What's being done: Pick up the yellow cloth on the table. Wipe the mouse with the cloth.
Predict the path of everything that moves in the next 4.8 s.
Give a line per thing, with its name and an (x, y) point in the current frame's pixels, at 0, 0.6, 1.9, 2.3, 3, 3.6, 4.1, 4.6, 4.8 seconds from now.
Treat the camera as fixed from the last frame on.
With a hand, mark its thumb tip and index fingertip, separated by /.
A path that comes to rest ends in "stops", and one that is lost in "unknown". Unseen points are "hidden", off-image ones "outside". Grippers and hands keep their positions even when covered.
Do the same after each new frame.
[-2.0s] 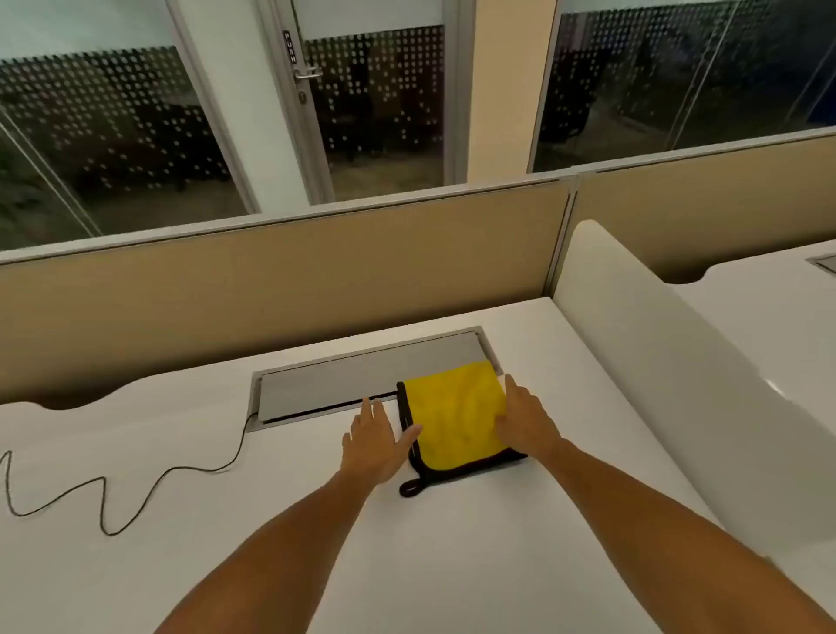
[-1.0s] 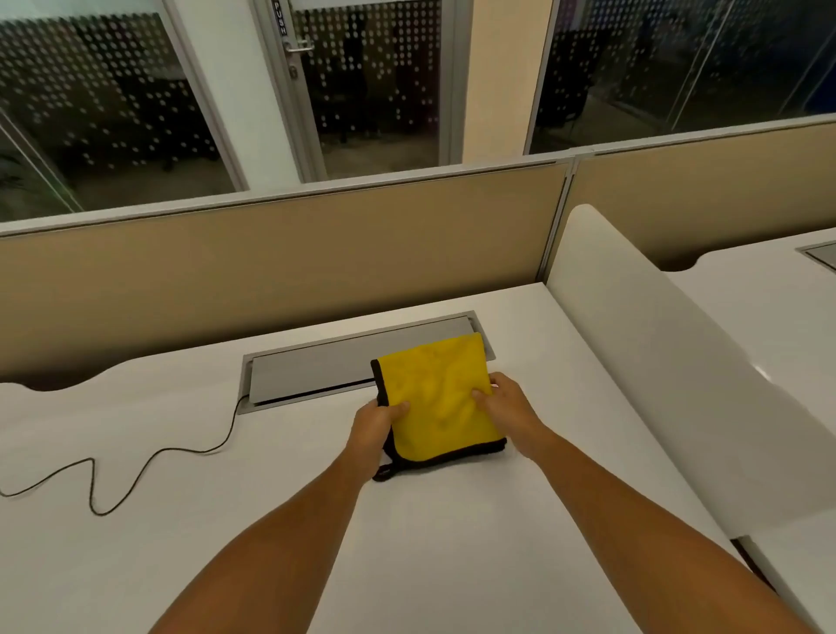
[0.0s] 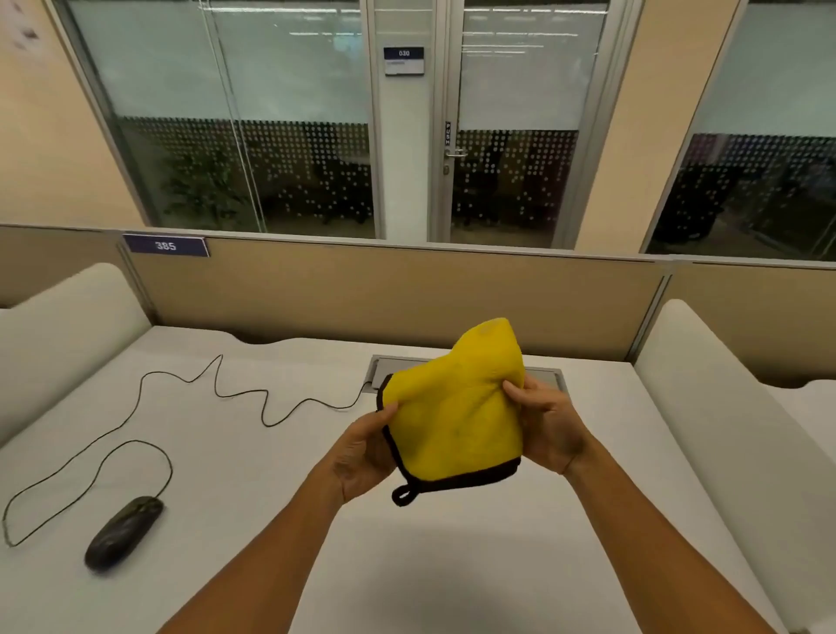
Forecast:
yellow cloth with black trim: (455, 416) (359, 453) (278, 498) (247, 502) (189, 500) (189, 521) (200, 542) (163, 532) (158, 532)
left hand: (404, 411)/(420, 403) (302, 458)/(342, 446) (214, 480)/(212, 455) (196, 483)/(204, 451) (133, 524)/(118, 505) (156, 631)/(173, 562) outside/(144, 568) (72, 592)/(72, 543) (95, 566)/(56, 529)
right hand: (498, 385)/(474, 368) (401, 437)/(387, 405) (329, 475)/(329, 451) (289, 499)/(324, 427) (266, 481)/(254, 453) (185, 519)/(197, 505) (196, 522)/(232, 505) (166, 493)/(209, 455) (163, 511)/(188, 459)

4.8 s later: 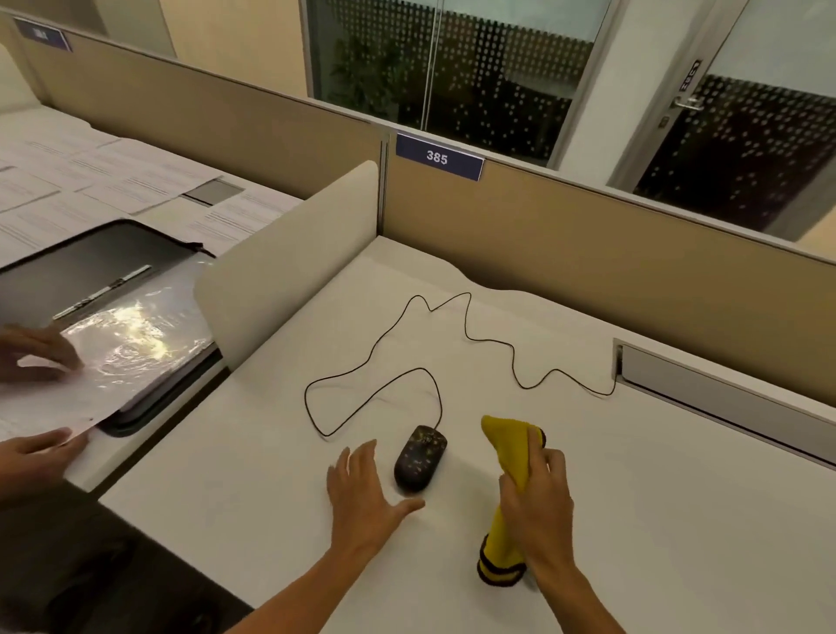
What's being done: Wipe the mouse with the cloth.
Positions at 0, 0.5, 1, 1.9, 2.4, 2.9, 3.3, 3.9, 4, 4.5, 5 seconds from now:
yellow cloth with black trim: (507, 494) (442, 454) (412, 468) (431, 489) (450, 486) (447, 466) (480, 484) (421, 463) (420, 457) (464, 459) (468, 450)
left hand: (427, 496)/(373, 439) (429, 479)/(400, 458) (416, 480)/(395, 457) (419, 481)/(397, 459) (424, 480)/(401, 460) (426, 483)/(399, 459) (429, 482)/(399, 461) (423, 480)/(400, 463) (425, 479)/(400, 464) stops
right hand: (508, 473)/(532, 427) (443, 472)/(443, 426) (436, 493)/(395, 456) (453, 506)/(411, 481) (475, 508)/(428, 478) (472, 488)/(431, 454) (473, 447)/(440, 423) (423, 476)/(401, 443) (420, 480)/(407, 446) (446, 428)/(428, 412) (467, 417)/(465, 409)

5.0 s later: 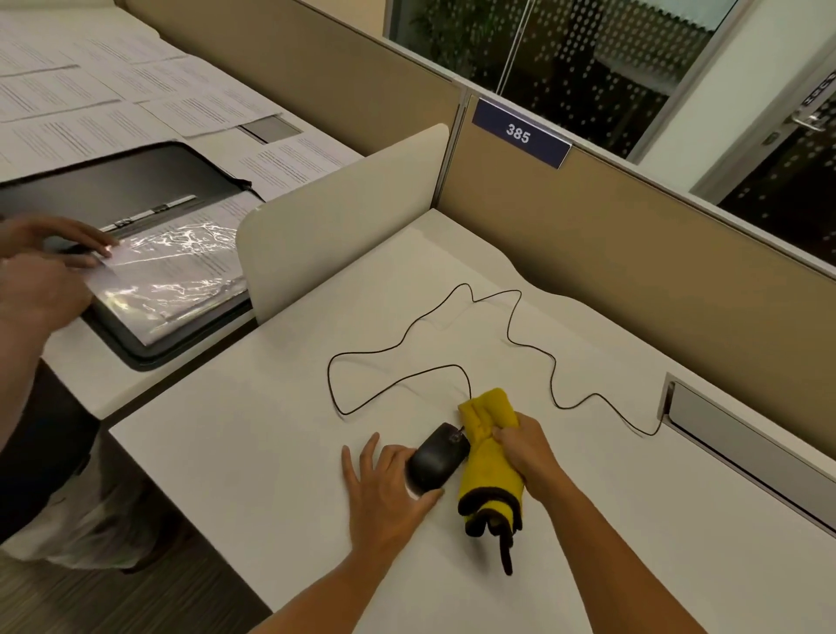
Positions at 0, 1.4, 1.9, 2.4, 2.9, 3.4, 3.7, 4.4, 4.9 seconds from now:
yellow cloth with black trim: (490, 464) (478, 463) (474, 480) (497, 467) (469, 505) (471, 510) (489, 508) (484, 479) (488, 457)
right hand: (496, 430)/(494, 419) (462, 414)/(472, 404) (459, 447)/(456, 428) (494, 428)/(496, 410) (474, 467)/(448, 435) (450, 489)/(411, 458) (460, 490)/(424, 466) (472, 451)/(431, 433) (477, 418)/(454, 393)

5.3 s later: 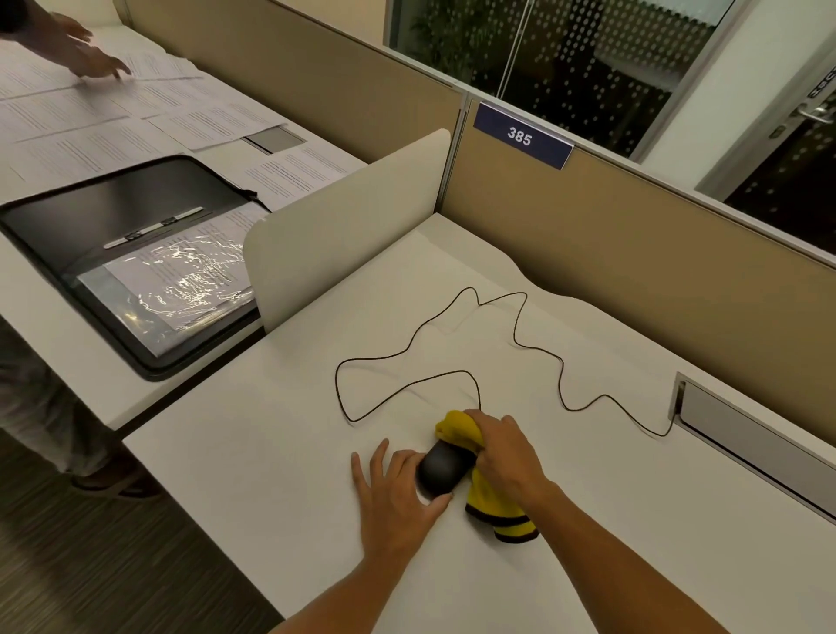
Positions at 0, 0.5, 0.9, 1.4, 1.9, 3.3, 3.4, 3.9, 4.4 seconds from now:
yellow cloth with black trim: (486, 481) (487, 463) (483, 480) (488, 460) (480, 492) (501, 477) (504, 476) (505, 478) (483, 521)
right hand: (486, 447)/(457, 412) (493, 431)/(475, 394) (471, 447)/(452, 415) (503, 427)/(495, 383) (490, 453)/(465, 417) (458, 438)/(470, 429) (466, 438)/(472, 429) (489, 423)/(489, 413) (486, 479)/(462, 439)

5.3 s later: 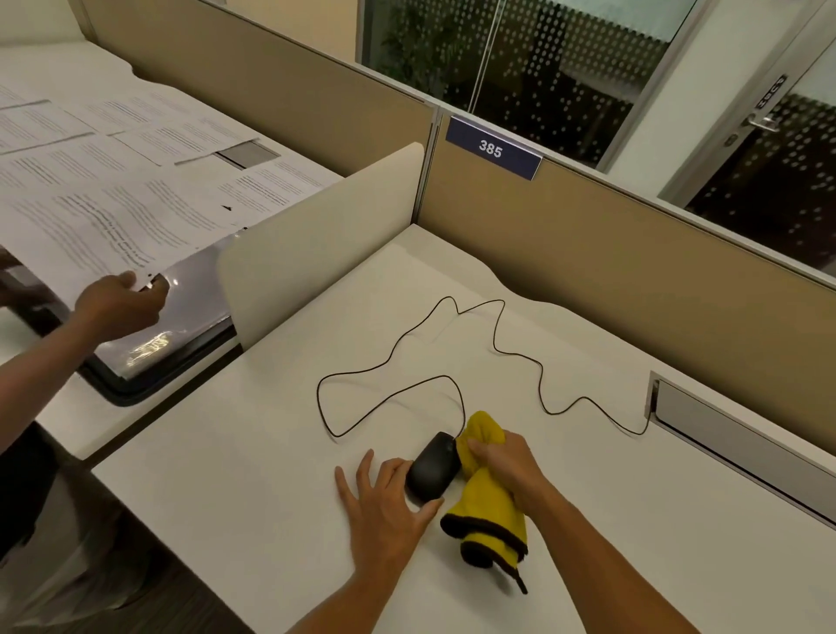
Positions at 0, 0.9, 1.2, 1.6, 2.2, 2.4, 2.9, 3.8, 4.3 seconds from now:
yellow cloth with black trim: (486, 494) (497, 450) (495, 453) (498, 451) (513, 478) (499, 503) (489, 533) (506, 487) (493, 473)
right hand: (470, 448)/(479, 439) (460, 435)/(442, 428) (458, 435)/(438, 429) (463, 434)/(443, 431) (504, 444)/(497, 439) (483, 452)/(481, 450) (477, 488)/(451, 478) (490, 449)/(475, 442) (457, 452)/(450, 442)

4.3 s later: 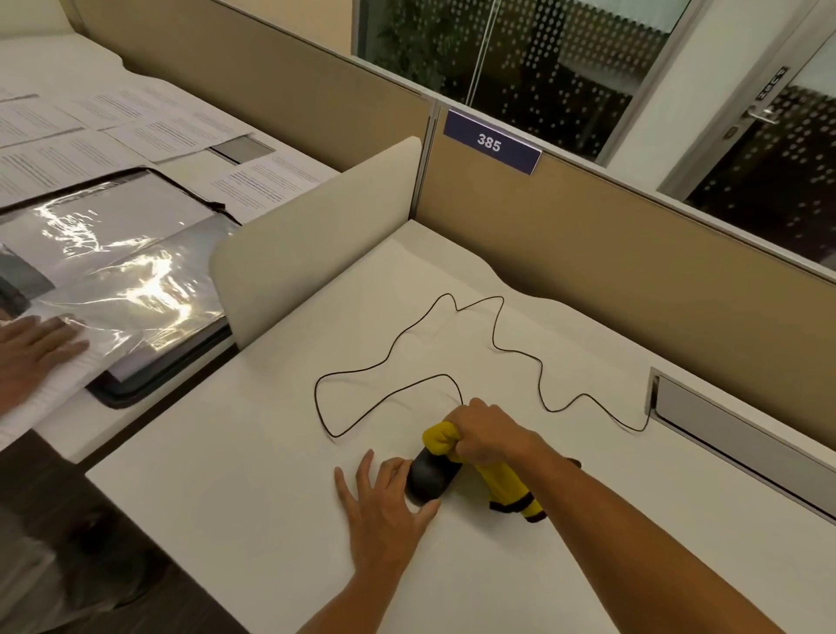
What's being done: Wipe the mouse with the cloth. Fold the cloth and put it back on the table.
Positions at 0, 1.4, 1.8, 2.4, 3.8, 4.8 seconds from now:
yellow cloth with black trim: (494, 473) (474, 507) (464, 544) (472, 552) outside outside
left hand: (442, 506)/(411, 475) (439, 496)/(410, 481) (424, 495)/(409, 483) (439, 499)/(406, 478) (597, 565)/(600, 542) outside
right hand: (457, 452)/(450, 442) (458, 467)/(445, 454) (438, 500)/(415, 482) (459, 500)/(463, 491) (630, 615)/(642, 569) outside

